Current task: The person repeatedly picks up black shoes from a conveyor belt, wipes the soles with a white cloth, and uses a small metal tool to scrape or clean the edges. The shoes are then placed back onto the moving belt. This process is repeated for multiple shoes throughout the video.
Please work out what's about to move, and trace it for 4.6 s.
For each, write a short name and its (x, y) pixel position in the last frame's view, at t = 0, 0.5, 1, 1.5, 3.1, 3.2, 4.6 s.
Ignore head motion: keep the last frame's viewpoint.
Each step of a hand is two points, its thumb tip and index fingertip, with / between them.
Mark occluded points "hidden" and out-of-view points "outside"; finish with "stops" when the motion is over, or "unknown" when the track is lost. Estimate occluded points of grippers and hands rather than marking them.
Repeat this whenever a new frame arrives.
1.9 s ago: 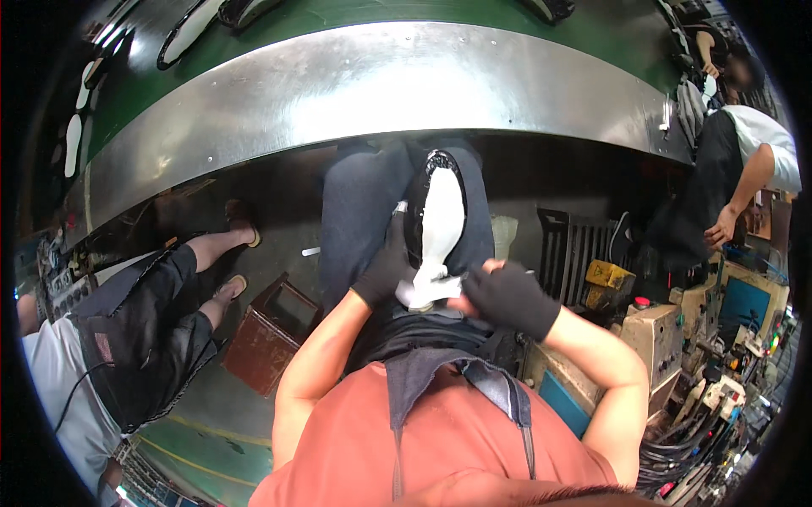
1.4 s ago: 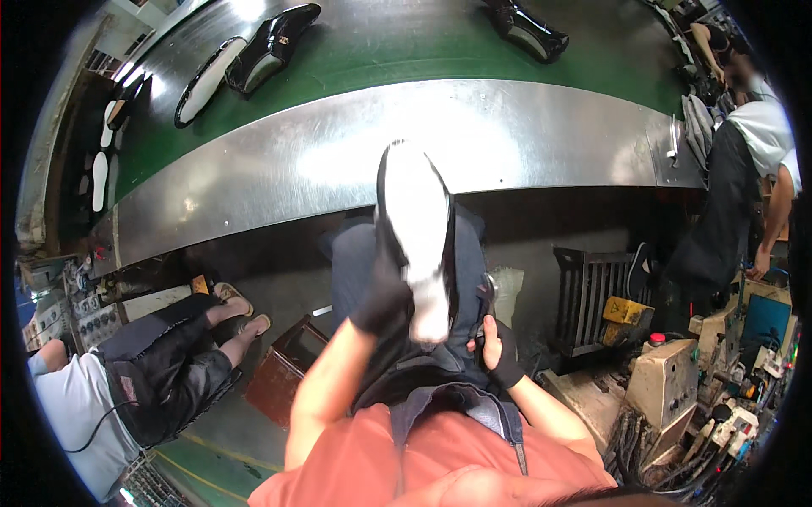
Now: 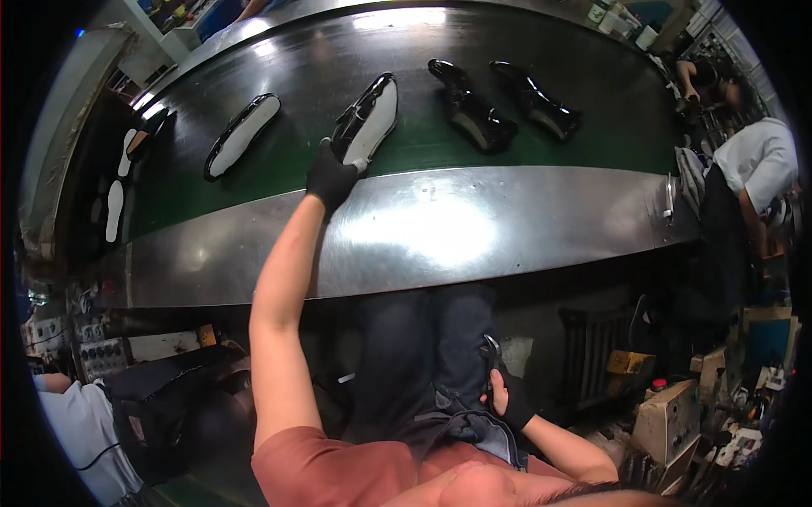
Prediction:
metal lasting pliers: (492, 357) (500, 358) (474, 379) (504, 358) (442, 378) (443, 388) (478, 351)
black patent shoe with white sole: (365, 122) (385, 350) (476, 380) (527, 383) (447, 403) (442, 407) (449, 375)
left hand: (362, 158)/(339, 141) (337, 342)/(319, 297) (476, 327)/(472, 320) (500, 321)/(516, 329) (421, 357)/(456, 359) (416, 372)/(453, 365) (455, 380)/(426, 351)
right hand: (494, 371)/(483, 379) (500, 369)/(489, 387) (483, 396)/(472, 405) (517, 369)/(501, 392) (437, 399)/(436, 398) (439, 409)/(438, 406) (486, 371)/(490, 378)

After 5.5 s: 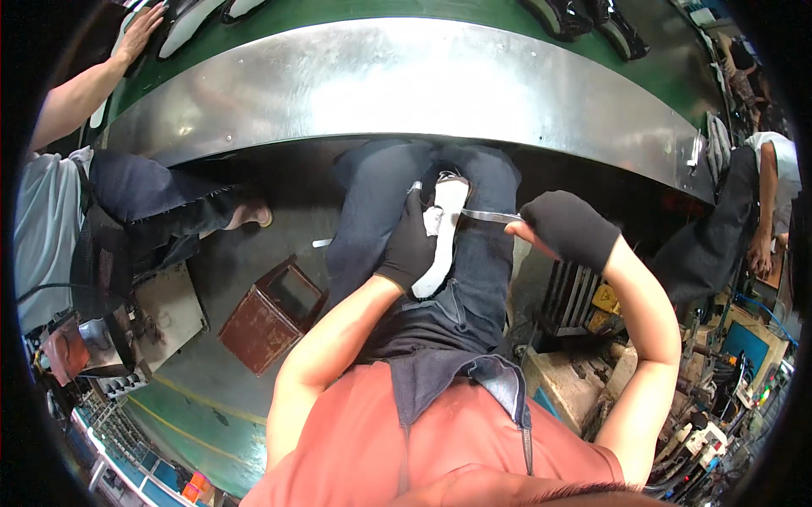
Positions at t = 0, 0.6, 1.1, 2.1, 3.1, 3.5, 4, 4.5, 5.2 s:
metal lasting pliers: (488, 217) (456, 290) (458, 287) (449, 306) (455, 284) (467, 268) (447, 286) (464, 267) (475, 269)
black patent shoe with white sole: (441, 233) (447, 239) (454, 232) (447, 238) (464, 238) (455, 225) (450, 232) (461, 231) (466, 236)
left hand: (437, 218)/(414, 186) (405, 270)/(427, 268) (432, 267)/(433, 252) (438, 305)/(417, 251) (445, 292)/(418, 243) (434, 246)/(420, 212) (431, 222)/(449, 208) (436, 220)/(452, 211) (446, 237)/(441, 215)
right hand: (508, 234)/(536, 233) (473, 305)/(483, 306) (477, 307)/(494, 307) (467, 319)/(484, 308) (467, 304)/(492, 300) (482, 285)/(500, 280) (463, 307)/(480, 299) (480, 280)/(500, 272) (491, 288)/(509, 282)

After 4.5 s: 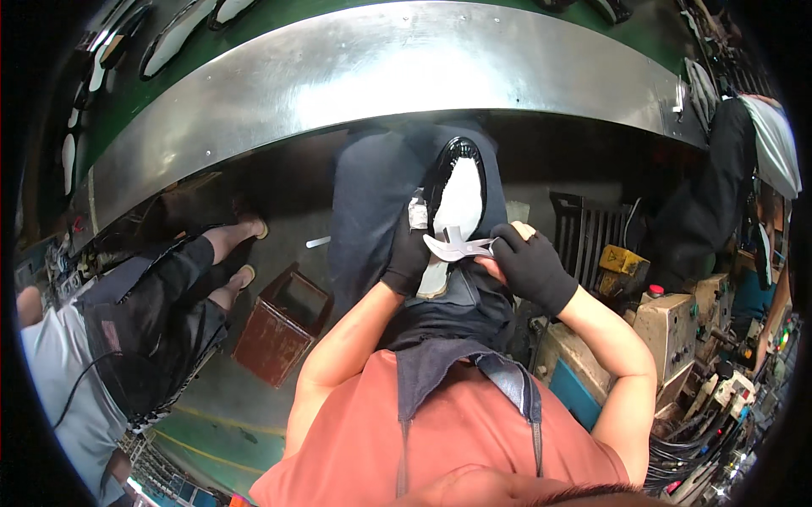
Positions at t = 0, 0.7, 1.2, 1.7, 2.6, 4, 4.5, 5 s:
metal lasting pliers: (459, 248) (471, 249) (456, 242) (424, 317) (503, 238) (479, 228) (474, 180) (473, 160)
black patent shoe with white sole: (453, 213) (458, 215) (461, 221) (458, 221) (445, 222) outside stops
black patent shoe with white sole: (233, 10) (233, 10) (233, 10) (233, 10) (233, 10) outside (416, 247) (424, 224)
left hand: (424, 205)/(439, 194) (437, 221)/(429, 200) (461, 251)/(440, 200) (461, 270)/(434, 202) (452, 269)/(416, 185) outside (418, 268)/(413, 205) (424, 196)/(432, 174)
right hand: (478, 260)/(497, 249) (491, 266)/(508, 257) (476, 268)/(500, 257) (460, 318)/(486, 294) (507, 249)/(478, 273) (487, 238)/(463, 257) (479, 209)/(455, 223) (477, 178)/(457, 201)

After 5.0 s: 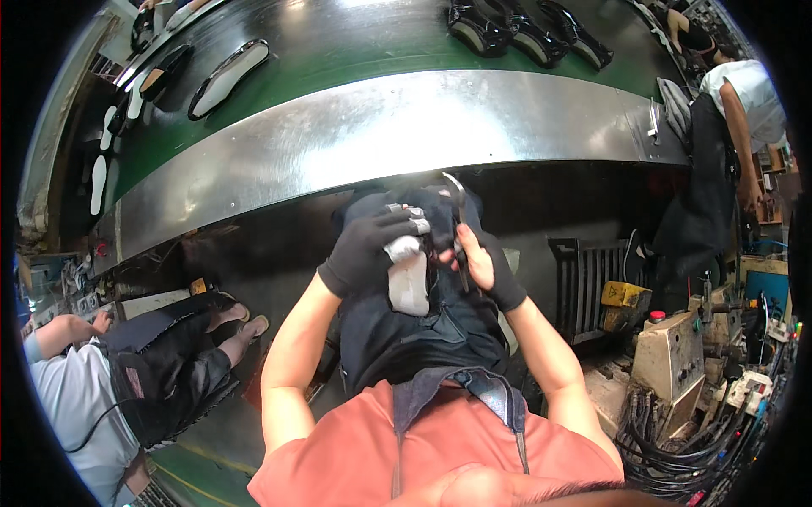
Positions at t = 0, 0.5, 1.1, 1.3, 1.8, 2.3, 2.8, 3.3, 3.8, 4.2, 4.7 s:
metal lasting pliers: (457, 213) (436, 266) (455, 263) (449, 268) (436, 280) (422, 273) (426, 260) (430, 245) (446, 241) (448, 256) (436, 247)
black patent shoe with white sole: (409, 264) (405, 254) (420, 267) (425, 273) (422, 283) (414, 267) (430, 354) (420, 270) (424, 274) (420, 269) (421, 263)
left hand: (412, 244)/(419, 226) (374, 201)/(425, 220) (412, 220)/(442, 228) (410, 210)/(437, 228) (404, 222)/(429, 236) (408, 219)/(428, 234) (382, 330)/(432, 312) (409, 259)/(394, 240) (407, 278)/(401, 259) (408, 262)/(403, 252) (417, 276)/(399, 250)
right hand: (460, 227)/(445, 250) (447, 286)/(427, 301) (468, 277)/(474, 303) (468, 277)/(468, 310) (451, 304)/(437, 310) (420, 302)/(416, 305) (458, 390)/(456, 376) (442, 259)/(438, 287) (461, 255)/(452, 273) (463, 273)/(469, 285) (450, 262)/(470, 248)

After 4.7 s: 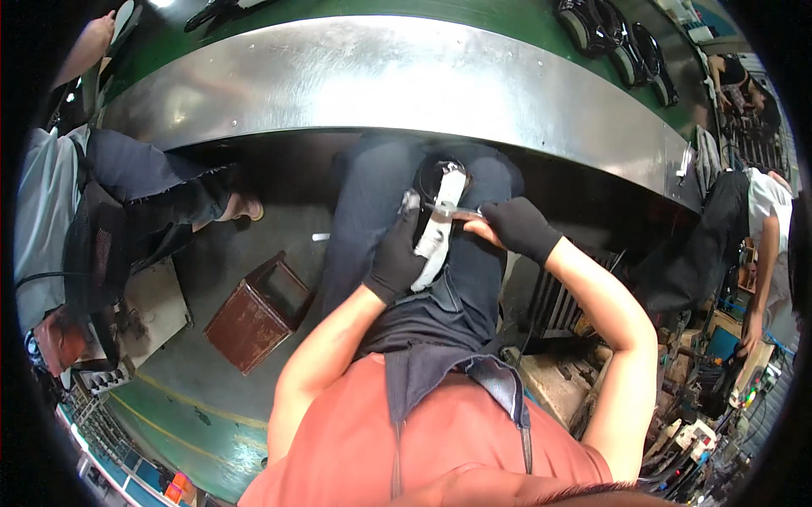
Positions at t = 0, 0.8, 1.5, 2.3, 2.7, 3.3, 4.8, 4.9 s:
metal lasting pliers: (457, 213) (456, 257) (454, 248) (430, 306) (432, 307) (468, 321) (465, 254) (474, 258)
black patent shoe with white sole: (439, 226) (437, 235) (442, 231) (447, 236) (443, 236) (439, 247) (462, 216) (454, 212)
left hand: (430, 238)/(415, 206) (437, 270)/(404, 219) (435, 256)/(436, 246) (441, 300)/(422, 254) (438, 303)/(416, 252) (399, 308)/(392, 259) (441, 243)/(421, 206) (440, 243)/(415, 206)
right hand: (469, 232)/(491, 224) (468, 276)/(478, 276) (476, 273)/(484, 279) (451, 319)/(466, 307) (446, 331)/(463, 317) (482, 333)/(495, 323) (479, 268)/(499, 275) (491, 271)/(514, 274)

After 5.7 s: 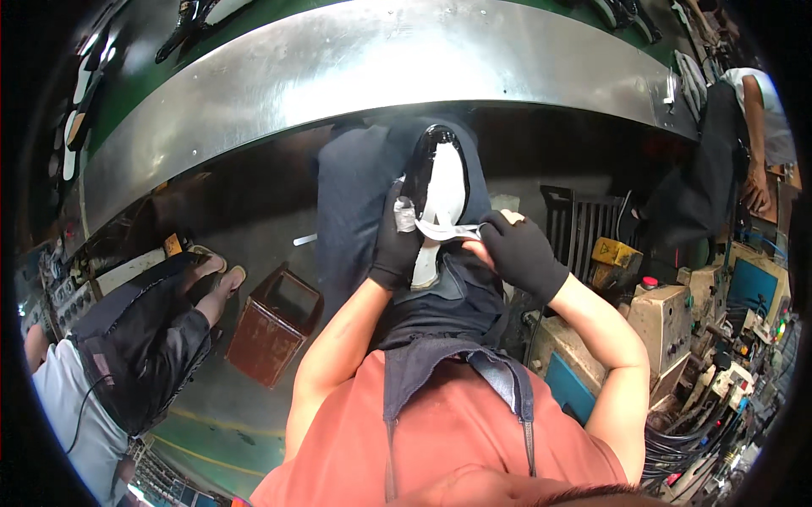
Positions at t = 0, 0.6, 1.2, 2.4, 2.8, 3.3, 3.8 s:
metal lasting pliers: (448, 231) (442, 237) (474, 244) (489, 244) (488, 240) (474, 173) (456, 174)
black patent shoe with white sole: (438, 203) (437, 205) (428, 214) outside stops
black patent shoe with white sole: (228, 9) (228, 9) (228, 9) outside outside (352, 183) (400, 203)
left hand: (413, 205)/(412, 184) (446, 242)/(413, 182) (420, 259)/(390, 204) outside outside (368, 219)/(369, 189) (410, 172)/(414, 145)
right hand: (469, 246)/(487, 235) (460, 259)/(488, 247) (489, 266)/(500, 270) (489, 258)/(480, 276) (485, 252)/(476, 269) (469, 206)/(463, 207) (439, 218)/(453, 210)

